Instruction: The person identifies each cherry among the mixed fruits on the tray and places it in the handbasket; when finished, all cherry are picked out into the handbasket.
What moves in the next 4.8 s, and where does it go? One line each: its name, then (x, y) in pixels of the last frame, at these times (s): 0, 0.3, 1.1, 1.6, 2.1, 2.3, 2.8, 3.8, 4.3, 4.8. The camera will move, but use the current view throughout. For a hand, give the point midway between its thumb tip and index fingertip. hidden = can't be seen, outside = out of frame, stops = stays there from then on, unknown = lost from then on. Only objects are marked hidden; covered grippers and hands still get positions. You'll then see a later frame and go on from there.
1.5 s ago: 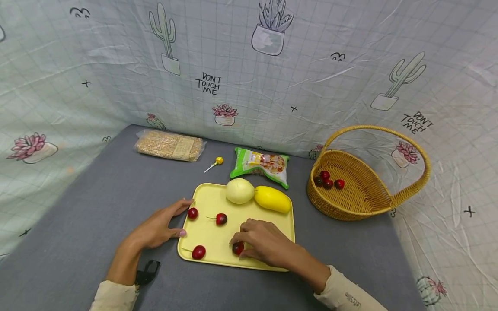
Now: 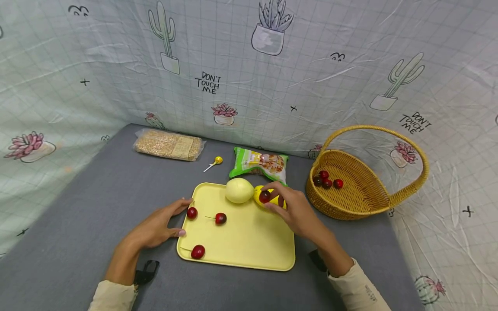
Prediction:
dark red cherry: (265, 197) (275, 190) (303, 175) (325, 170) (340, 169) (343, 169) (341, 168) (334, 175) stops
right hand: (262, 200) (270, 192) (301, 177) (325, 169) (340, 167) (341, 166) (340, 165) (334, 175) (343, 163) (346, 157)

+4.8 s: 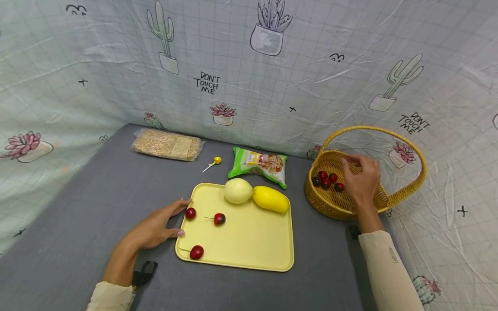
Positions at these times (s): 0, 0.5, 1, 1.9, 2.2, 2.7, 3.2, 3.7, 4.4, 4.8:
red and black cherry: (219, 219) (219, 219) (219, 219) (219, 219) (219, 219) (219, 219) (222, 222) (225, 225) (238, 208) (253, 196)
right hand: (345, 158) (324, 162) (295, 173) (239, 210) (228, 216) (221, 222) (220, 226) (220, 230) (231, 211) (245, 198)

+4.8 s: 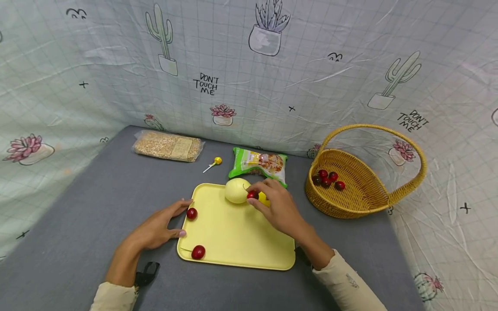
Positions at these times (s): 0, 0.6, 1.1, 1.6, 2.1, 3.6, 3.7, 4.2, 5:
red and black cherry: (253, 195) (286, 180) (313, 173) (330, 175) (335, 177) (332, 189) stops
right hand: (246, 198) (280, 179) (308, 172) (326, 172) (335, 174) (335, 177) (338, 174) (327, 169) (264, 198)

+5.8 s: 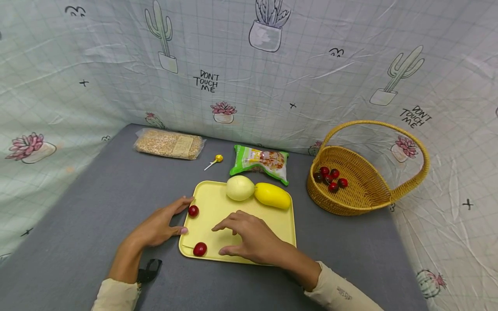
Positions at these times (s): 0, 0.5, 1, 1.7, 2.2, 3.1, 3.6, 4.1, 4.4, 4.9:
red cherry: (200, 249) (200, 249) (200, 249) (214, 236) (231, 217) (274, 184) (304, 173) (327, 170) (340, 166) (351, 164)
right hand: (214, 243) (199, 253) (195, 256) (210, 242) (226, 222) (270, 187) (302, 175) (325, 168) (337, 166) (349, 163)

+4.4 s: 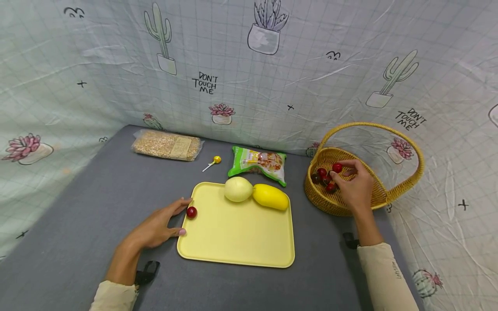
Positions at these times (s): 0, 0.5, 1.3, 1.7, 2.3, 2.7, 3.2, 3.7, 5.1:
red cherry: (337, 167) (348, 165) (346, 168) (346, 171) (346, 178) stops
right hand: (335, 167) (346, 165) (345, 167) (346, 170) (347, 176) (350, 171) (362, 155) (338, 155) (222, 204)

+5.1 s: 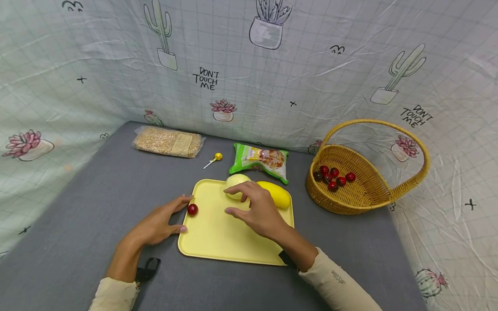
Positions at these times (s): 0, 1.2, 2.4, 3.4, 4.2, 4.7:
red cherry: (192, 209) (192, 209) (211, 201) (257, 181) (301, 169) (327, 169)
right hand: (223, 202) (190, 211) (208, 203) (256, 183) (301, 170) (327, 169)

